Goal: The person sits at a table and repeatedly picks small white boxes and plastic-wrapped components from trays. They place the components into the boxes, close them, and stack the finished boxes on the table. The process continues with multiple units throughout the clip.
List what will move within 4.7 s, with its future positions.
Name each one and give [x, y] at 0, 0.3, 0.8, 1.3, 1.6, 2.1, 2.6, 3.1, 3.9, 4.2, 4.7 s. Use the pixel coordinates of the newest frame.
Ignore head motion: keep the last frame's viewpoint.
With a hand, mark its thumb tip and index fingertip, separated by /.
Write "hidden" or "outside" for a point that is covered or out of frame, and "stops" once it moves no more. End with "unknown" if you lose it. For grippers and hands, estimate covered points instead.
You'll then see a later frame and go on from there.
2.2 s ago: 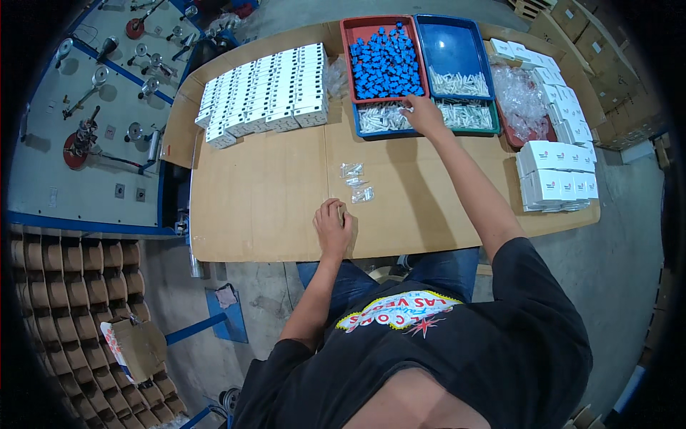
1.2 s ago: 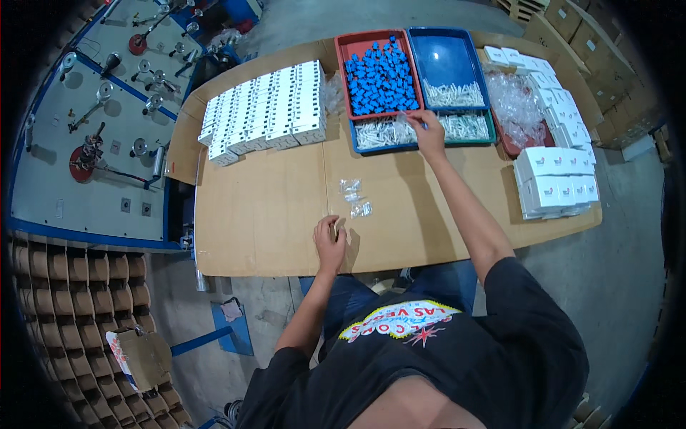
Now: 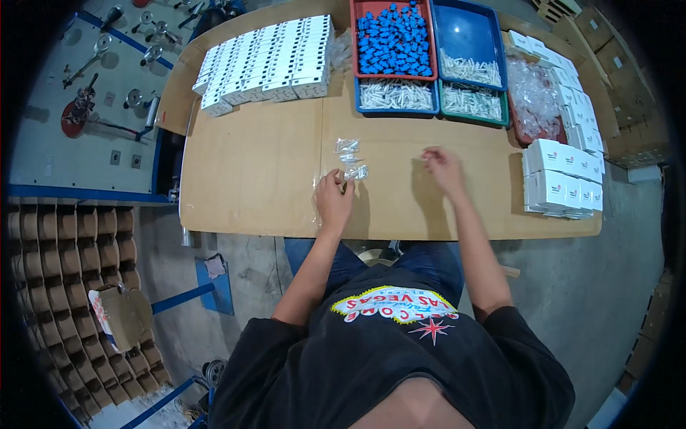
small clear bag of white parts: [356, 172] [364, 172] [386, 189] [417, 179] [466, 135] [476, 110] [478, 102] [480, 92] hidden hidden hidden
small clear bag of white parts: [347, 145] [347, 145] [347, 145] [347, 145] [347, 145] [347, 145] [347, 145] [347, 145] [347, 145] [344, 147] [367, 145]
left hand: [350, 183]/[340, 174] [361, 182]/[356, 177] [383, 188]/[374, 172] [384, 190]/[377, 176] [384, 199]/[379, 187] stops
right hand: [429, 154]/[425, 151] [372, 176]/[370, 157] [388, 185]/[384, 184] [416, 169]/[409, 170] [466, 126]/[461, 125] [470, 99]/[474, 101] [476, 100]/[475, 94] [481, 86]/[481, 84] [465, 108]/[462, 102] [353, 146]/[350, 137] [363, 138]/[365, 132]

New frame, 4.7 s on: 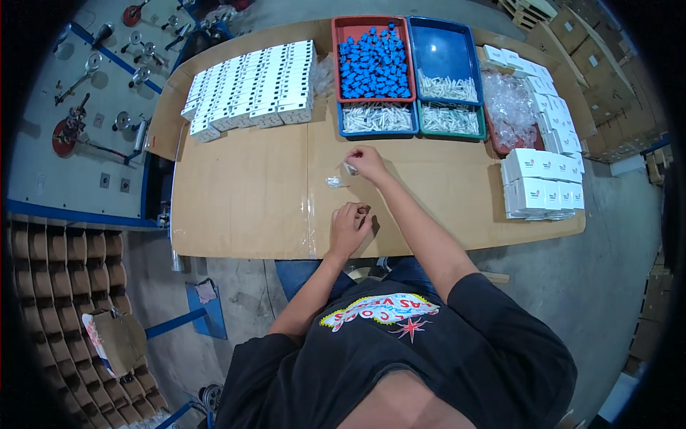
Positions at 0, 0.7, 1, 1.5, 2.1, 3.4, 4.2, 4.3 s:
small clear bag of white parts: [350, 167] [446, 173] [432, 158] [410, 117] [412, 104] hidden hidden hidden
small clear bag of white parts: [334, 182] [334, 182] [334, 182] [334, 182] [334, 182] [356, 200] [369, 201] [369, 201]
left hand: [369, 218]/[365, 209] [368, 219]/[365, 208] [367, 218]/[363, 208] [368, 217]/[364, 208] [369, 216]/[365, 208] [356, 203]/[342, 187] [367, 198]/[366, 191] [365, 198]/[363, 190]
right hand: [346, 161]/[347, 155] [448, 164]/[445, 163] [430, 140]/[432, 149] [409, 117]/[409, 110] [418, 101]/[420, 100] [364, 194]/[362, 193] [381, 193]/[374, 188] [380, 191]/[372, 187]

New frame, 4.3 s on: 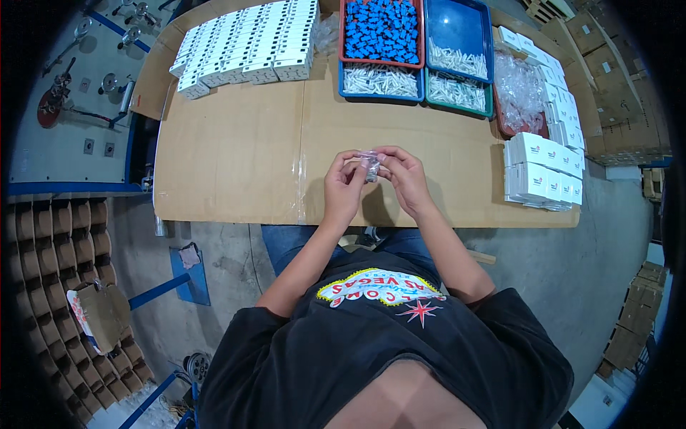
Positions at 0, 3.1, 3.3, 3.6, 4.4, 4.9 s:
small clear bag of white parts: [369, 166] [447, 140] [458, 129] [468, 100] [475, 84] [467, 89]
right hand: [381, 157]/[372, 152] [446, 134]/[442, 133] [459, 119]/[453, 116] [464, 95]/[464, 93] [471, 80]/[471, 77] [468, 83]/[471, 81]

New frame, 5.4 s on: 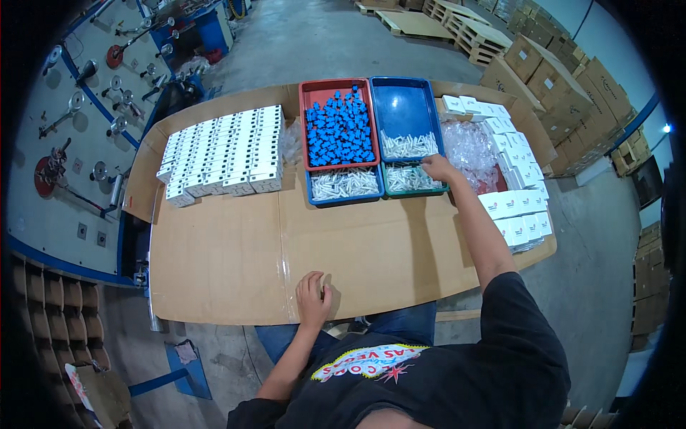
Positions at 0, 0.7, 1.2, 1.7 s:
small clear bag of white parts: [422, 172] [429, 163] [483, 144] hidden
left hand: [327, 287]/[321, 274] [326, 287]/[322, 275] [328, 287]/[325, 275] [354, 329]/[357, 328]
right hand: [426, 165]/[424, 164] [429, 162]/[431, 159] [479, 144]/[479, 141] [431, 350]/[431, 352]

